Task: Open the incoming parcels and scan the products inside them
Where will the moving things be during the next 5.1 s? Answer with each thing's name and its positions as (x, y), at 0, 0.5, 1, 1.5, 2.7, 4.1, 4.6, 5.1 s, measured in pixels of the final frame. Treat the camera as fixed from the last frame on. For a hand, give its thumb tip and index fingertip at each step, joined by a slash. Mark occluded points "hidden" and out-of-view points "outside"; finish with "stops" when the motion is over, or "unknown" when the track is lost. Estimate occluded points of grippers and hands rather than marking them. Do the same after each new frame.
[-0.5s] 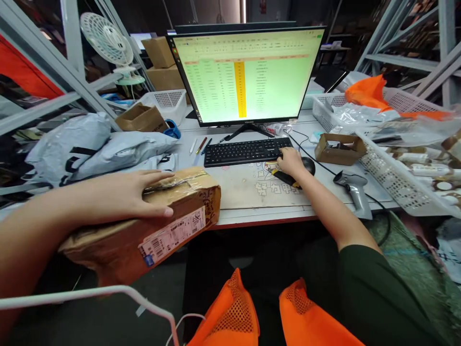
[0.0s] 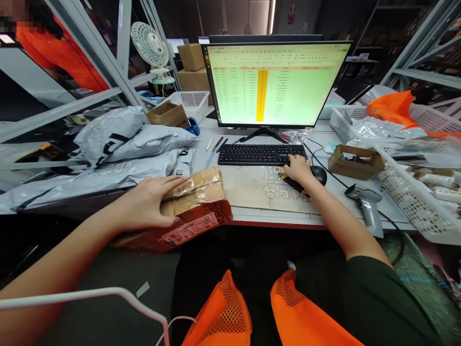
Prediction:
taped brown cardboard parcel: (180, 211) (210, 202) (222, 188) (218, 189) (267, 198) (275, 194) (263, 195) (268, 203)
black and yellow utility knife: (293, 183) (293, 183) (300, 186) (280, 213) (297, 175) (399, 267) (277, 200) (303, 189)
left hand: (177, 214)/(189, 177) (211, 209)/(223, 172) (251, 216)/(248, 181) (246, 212)/(242, 186) (226, 222)/(225, 196) (261, 218)/(268, 207) (248, 192)/(249, 174) (248, 195)/(253, 180)
right hand: (285, 165)/(287, 158) (287, 165)/(288, 156) (301, 195)/(300, 183) (285, 221)/(281, 208) (295, 186)/(299, 173) (400, 277)/(403, 259) (280, 208)/(274, 195) (311, 198)/(304, 186)

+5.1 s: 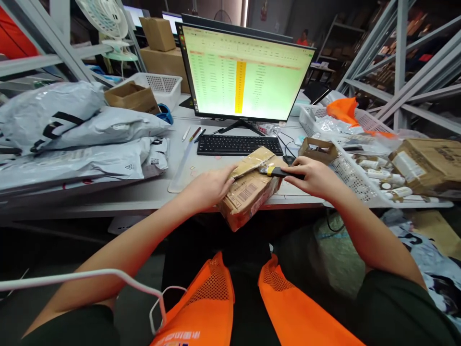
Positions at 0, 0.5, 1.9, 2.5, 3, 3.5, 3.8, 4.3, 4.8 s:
taped brown cardboard parcel: (251, 185) (254, 186) (226, 192) (212, 183) (205, 186) (188, 186) (196, 183) (195, 196) (191, 202)
black and yellow utility knife: (279, 172) (299, 158) (271, 192) stops
product wrapped in white plastic bag: hidden hidden (213, 178) (213, 178) (203, 176) (193, 178) (193, 185) (176, 204) (170, 165)
left hand: (232, 178)/(236, 167) (228, 187)/(237, 175) unknown
right hand: (286, 179)/(280, 170) (300, 165)/(294, 158) (233, 196)/(226, 187) (214, 180)/(235, 182) (257, 167)/(243, 176) (230, 168)/(238, 180) (240, 182)/(248, 193) (216, 193)/(197, 184) (218, 156)/(223, 152)

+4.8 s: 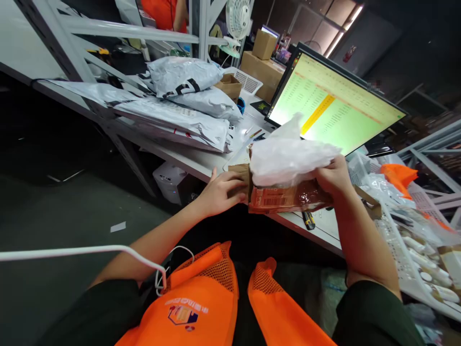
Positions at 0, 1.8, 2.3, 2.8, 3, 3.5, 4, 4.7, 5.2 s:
taped brown cardboard parcel: (281, 190) (284, 176) (285, 173) (262, 74) (243, 94) (247, 105) stops
product wrapped in white plastic bag: (292, 158) hidden hidden (337, 190) (287, 182) (289, 192) (276, 204) (276, 199) (280, 199)
left hand: (245, 195)/(247, 187) (262, 189)/(263, 192) (264, 190)/(274, 191) (262, 101)/(262, 106) (252, 119)/(241, 121) (275, 181)/(278, 171) (271, 186)/(267, 187) (271, 174)/(268, 175) (280, 175)/(276, 175)

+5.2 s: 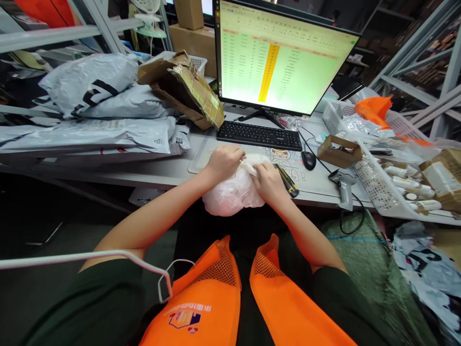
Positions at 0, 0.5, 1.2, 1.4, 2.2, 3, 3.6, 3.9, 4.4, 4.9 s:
black and yellow utility knife: (287, 181) (287, 175) (267, 169) (297, 157) (306, 180) stops
product wrapped in white plastic bag: (234, 186) (237, 182) (244, 190) (244, 184) (244, 182) (244, 188) (238, 192) (236, 194) (239, 177) (241, 166)
left hand: (243, 156)/(241, 157) (228, 166)/(228, 160) (245, 160)/(248, 162) (231, 159)/(235, 160) (249, 166)/(248, 149) (224, 185)/(229, 184) (220, 202)/(215, 195) (221, 200)/(219, 188) (221, 191)/(228, 181) (230, 172)/(212, 151)
right hand: (251, 174)/(251, 168) (289, 181)/(293, 177) (270, 177)/(262, 167) (297, 165)/(292, 157) (264, 180)/(261, 163) (274, 178)/(268, 172) (254, 188)/(254, 168) (248, 185)/(248, 170) (263, 167)/(264, 154) (245, 175)/(249, 171)

